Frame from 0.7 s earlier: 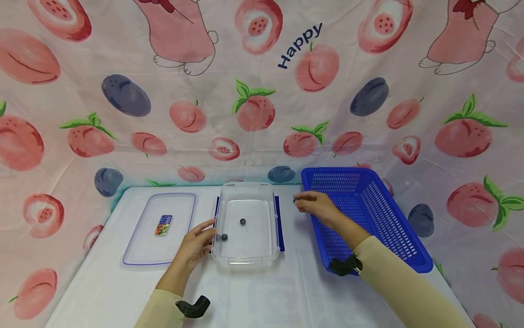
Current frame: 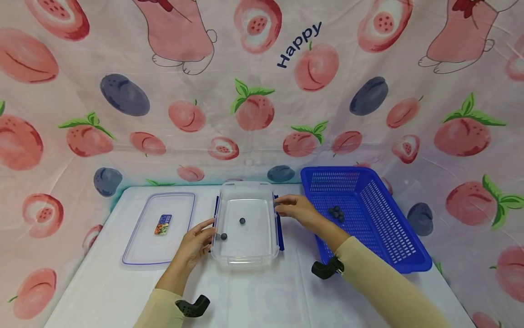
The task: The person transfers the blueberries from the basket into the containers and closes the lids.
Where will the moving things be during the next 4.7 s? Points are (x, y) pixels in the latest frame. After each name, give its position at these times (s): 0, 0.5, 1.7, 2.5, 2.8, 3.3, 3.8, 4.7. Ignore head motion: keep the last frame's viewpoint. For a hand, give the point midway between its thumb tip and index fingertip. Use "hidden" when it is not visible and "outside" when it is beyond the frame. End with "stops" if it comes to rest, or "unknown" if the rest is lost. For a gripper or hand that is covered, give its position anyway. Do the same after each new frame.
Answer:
blueberry: (275, 205) (263, 210) (249, 213) (241, 219) (240, 220) (241, 225) (238, 225) (226, 225)
right hand: (276, 205) (264, 210) (250, 213) (242, 220) (241, 221) (243, 227) (242, 225) (306, 178)

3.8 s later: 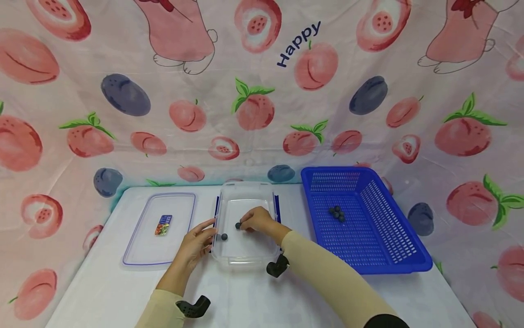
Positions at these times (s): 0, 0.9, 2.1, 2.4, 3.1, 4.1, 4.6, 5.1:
blueberry: (238, 225) (227, 225) stops
blueberry: hidden hidden hidden hidden hidden (341, 201) (328, 198) (317, 202)
right hand: (243, 225) (306, 177) (336, 204) (338, 205) (339, 206) (342, 196) (330, 195) (319, 200)

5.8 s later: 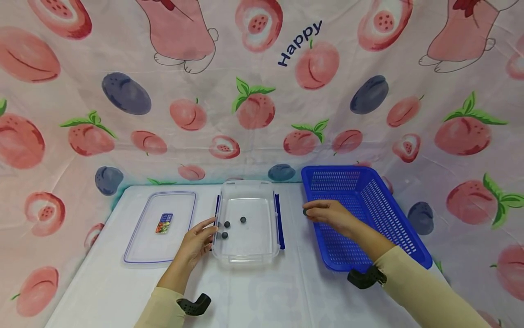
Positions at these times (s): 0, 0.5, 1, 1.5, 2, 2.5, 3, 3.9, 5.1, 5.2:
blueberry: (305, 211) (291, 212) (281, 214) (267, 214) (254, 217) (242, 222) (236, 224) (251, 208) stops
right hand: (305, 210) (293, 211) (283, 211) (269, 213) (256, 216) (244, 220) (238, 224) (241, 227) (335, 182) (341, 186)

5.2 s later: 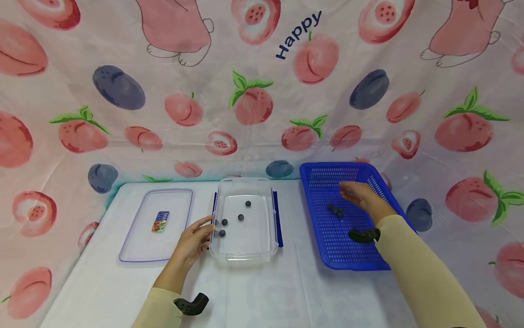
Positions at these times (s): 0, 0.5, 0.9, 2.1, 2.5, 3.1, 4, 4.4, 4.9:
blueberry: hidden hidden hidden (340, 210) (342, 204) (335, 199) (325, 202) (321, 202) (312, 203)
right hand: (340, 183) (345, 203) (340, 207) (339, 205) (342, 199) (335, 195) (327, 196) (322, 198) (315, 199)

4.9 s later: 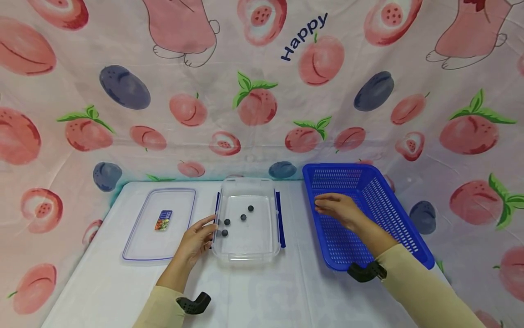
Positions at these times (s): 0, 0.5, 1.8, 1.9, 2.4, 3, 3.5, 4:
blueberry: (315, 203) (304, 206) (281, 207) (278, 208) (269, 210) (256, 213) (249, 216) (247, 218)
right hand: (318, 199) (306, 203) (283, 205) (281, 205) (272, 208) (259, 210) (252, 214) (249, 215)

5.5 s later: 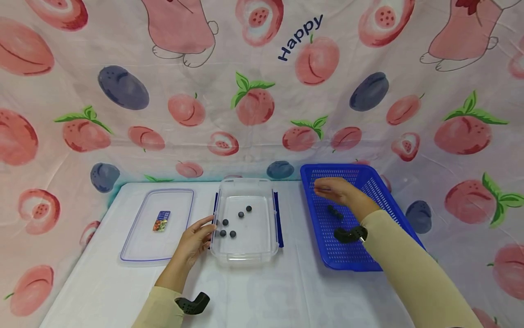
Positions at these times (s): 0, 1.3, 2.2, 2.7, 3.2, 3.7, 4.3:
blueberry: (341, 217) (341, 214) (339, 214) (340, 213) (338, 209) (329, 204) (323, 204)
right hand: (315, 184) (342, 211) (340, 213) (341, 212) (339, 205) (330, 202) (324, 203)

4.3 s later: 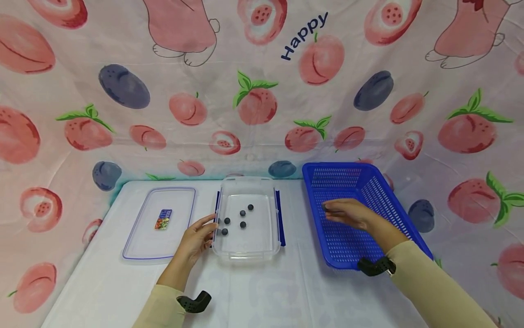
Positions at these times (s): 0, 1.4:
blueberry: (324, 207) (291, 208)
right hand: (326, 206) (292, 207)

